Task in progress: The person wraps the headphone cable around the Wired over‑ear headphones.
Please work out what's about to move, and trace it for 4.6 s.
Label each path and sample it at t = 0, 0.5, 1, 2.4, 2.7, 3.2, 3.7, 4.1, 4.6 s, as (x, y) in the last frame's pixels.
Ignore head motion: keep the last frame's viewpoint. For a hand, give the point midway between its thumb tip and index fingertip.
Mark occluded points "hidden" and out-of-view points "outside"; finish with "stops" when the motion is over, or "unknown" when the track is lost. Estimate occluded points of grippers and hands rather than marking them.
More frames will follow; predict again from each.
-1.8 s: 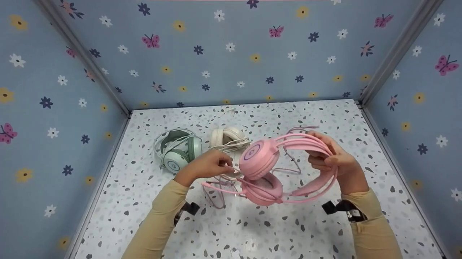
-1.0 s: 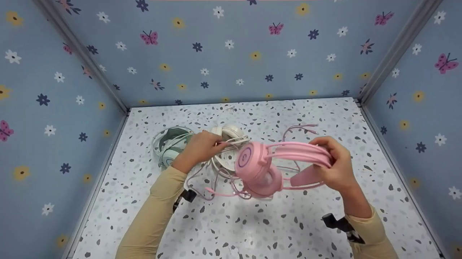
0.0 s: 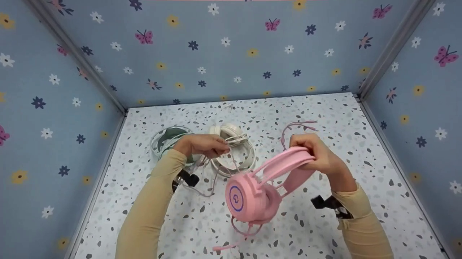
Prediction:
pink wired over-ear headphones: (266, 186) (269, 153) (288, 161) (300, 127) (293, 135) (288, 173) (277, 178) (283, 148) (308, 125)
left hand: (223, 149) (240, 140) (269, 172) (244, 192) (238, 182) (226, 156) (224, 134) (227, 147) (238, 177)
right hand: (289, 158) (279, 144) (309, 146) (343, 132) (336, 133) (322, 146) (298, 157) (300, 134) (329, 121)

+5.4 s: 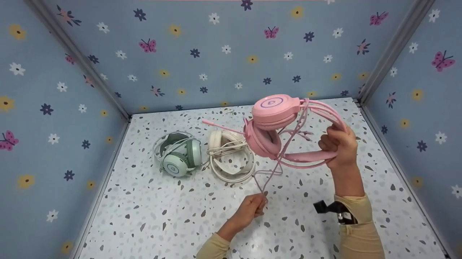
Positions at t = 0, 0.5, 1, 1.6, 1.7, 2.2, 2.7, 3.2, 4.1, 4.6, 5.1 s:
pink wired over-ear headphones: (290, 131) (306, 124) (302, 140) (283, 175) (280, 169) (281, 156) (286, 132) (290, 122) (291, 137) (285, 178) (276, 172)
left hand: (256, 198) (244, 197) (233, 183) (225, 150) (229, 150) (246, 161) (257, 179) (271, 205) (251, 189) (231, 164) (228, 157)
right hand: (328, 131) (350, 127) (347, 128) (302, 155) (297, 153) (298, 137) (313, 129) (327, 124) (331, 127) (314, 147) (292, 152)

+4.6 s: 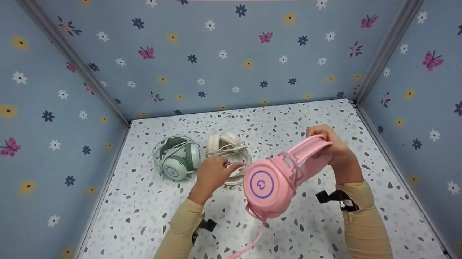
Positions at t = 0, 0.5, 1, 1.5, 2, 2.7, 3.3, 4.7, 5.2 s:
pink wired over-ear headphones: (282, 178) (272, 172) (274, 140) (270, 136) (264, 139) (253, 144) (249, 154) (253, 174) (270, 165)
left hand: (229, 166) (225, 159) (230, 165) (246, 171) (258, 173) (258, 165) (248, 164) (230, 181) (244, 172)
right hand: (308, 147) (287, 152) (293, 134) (296, 135) (291, 139) (275, 158) (259, 172) (291, 177) (304, 178)

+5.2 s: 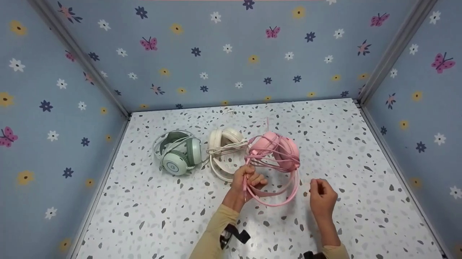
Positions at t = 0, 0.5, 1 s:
pink wired over-ear headphones: (274, 163) (286, 145) (281, 143)
left hand: (246, 170) (263, 149) (263, 146)

